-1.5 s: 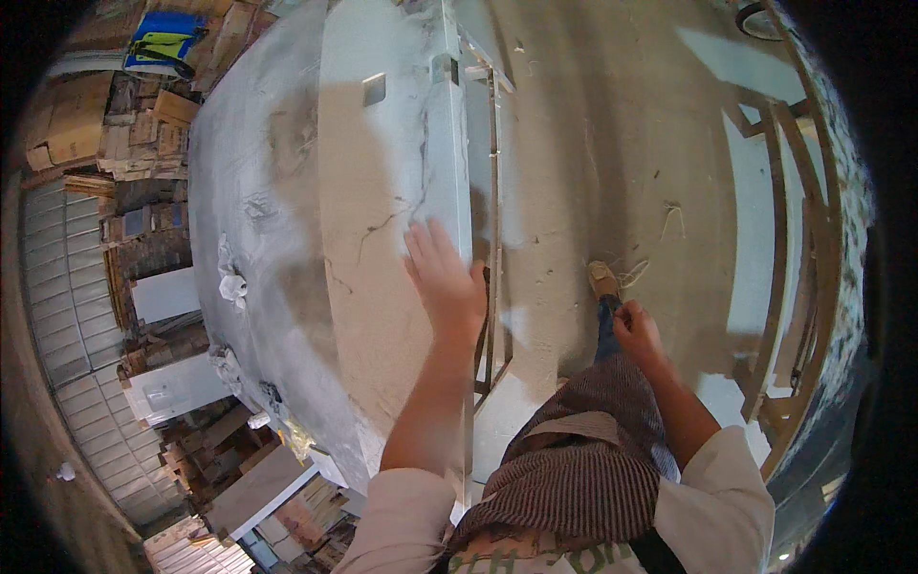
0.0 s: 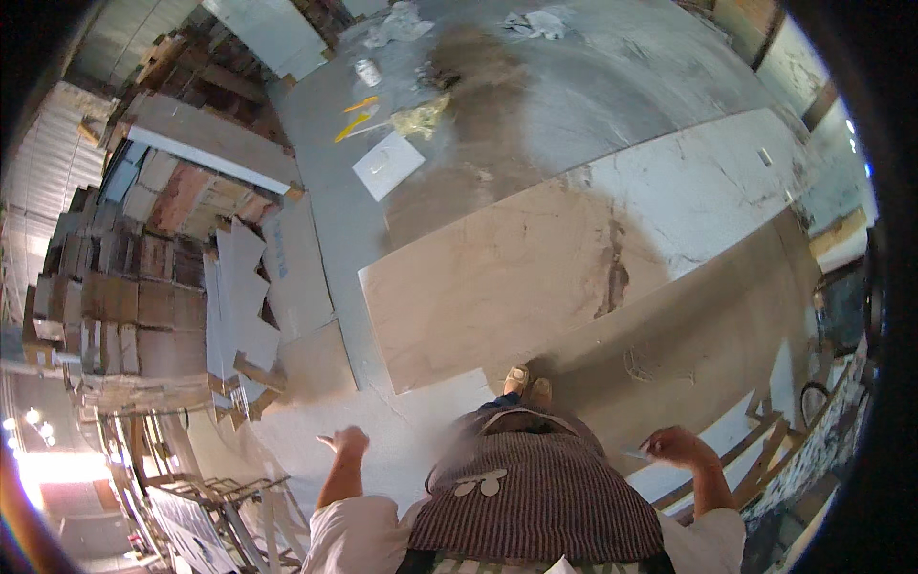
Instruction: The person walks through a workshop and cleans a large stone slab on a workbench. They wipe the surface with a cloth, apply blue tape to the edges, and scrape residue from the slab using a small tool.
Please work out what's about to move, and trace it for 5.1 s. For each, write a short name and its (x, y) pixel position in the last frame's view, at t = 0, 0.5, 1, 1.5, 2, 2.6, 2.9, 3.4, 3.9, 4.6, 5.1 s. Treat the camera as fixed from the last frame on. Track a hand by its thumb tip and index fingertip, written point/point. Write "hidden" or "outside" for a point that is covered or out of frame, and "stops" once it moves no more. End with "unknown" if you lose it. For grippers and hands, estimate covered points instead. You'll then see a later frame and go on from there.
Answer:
small thin scraper blade: (637, 455) (602, 411) (590, 433) (567, 424) (566, 424) (585, 447) (581, 448) (568, 432) (564, 444) (516, 488) hidden
left hand: (360, 438)/(356, 434) (461, 334)/(442, 296) (386, 275)/(392, 275) (463, 431)/(453, 406) (427, 358)/(416, 334) (373, 261)/(363, 264) (406, 253)/(396, 251) (461, 370)/(438, 353) (396, 450)/(397, 436) (599, 314)/(619, 273) (456, 364)/(474, 335)
right hand: (648, 453)/(645, 448) (610, 424)/(608, 416) (597, 450)/(598, 439) (577, 439)/(578, 429) (574, 441)/(575, 430) (588, 463)/(591, 454) (585, 467)/(590, 458) (578, 449)/(578, 440) (570, 460)/(570, 449) (514, 501)/(515, 496) (485, 480)/(490, 474)

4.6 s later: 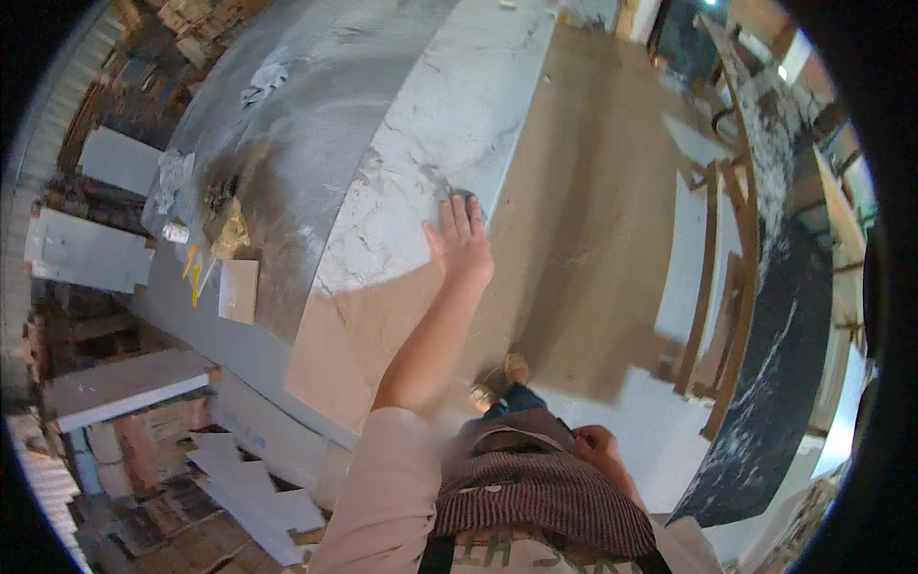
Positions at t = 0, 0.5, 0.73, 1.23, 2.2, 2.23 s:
small thin scraper blade: (568, 429) hidden hidden hidden (407, 420) (407, 420)
left hand: (482, 246)/(465, 201) (419, 392)/(407, 358) (409, 427)/(396, 396) (358, 436)/(351, 410) (410, 420)/(413, 412) (411, 419)/(413, 412)
right hand: (578, 440)/(575, 435) (539, 448)/(538, 440) (496, 479)/(495, 470) (467, 503)/(470, 494) (403, 429)/(404, 419) (403, 429)/(404, 420)

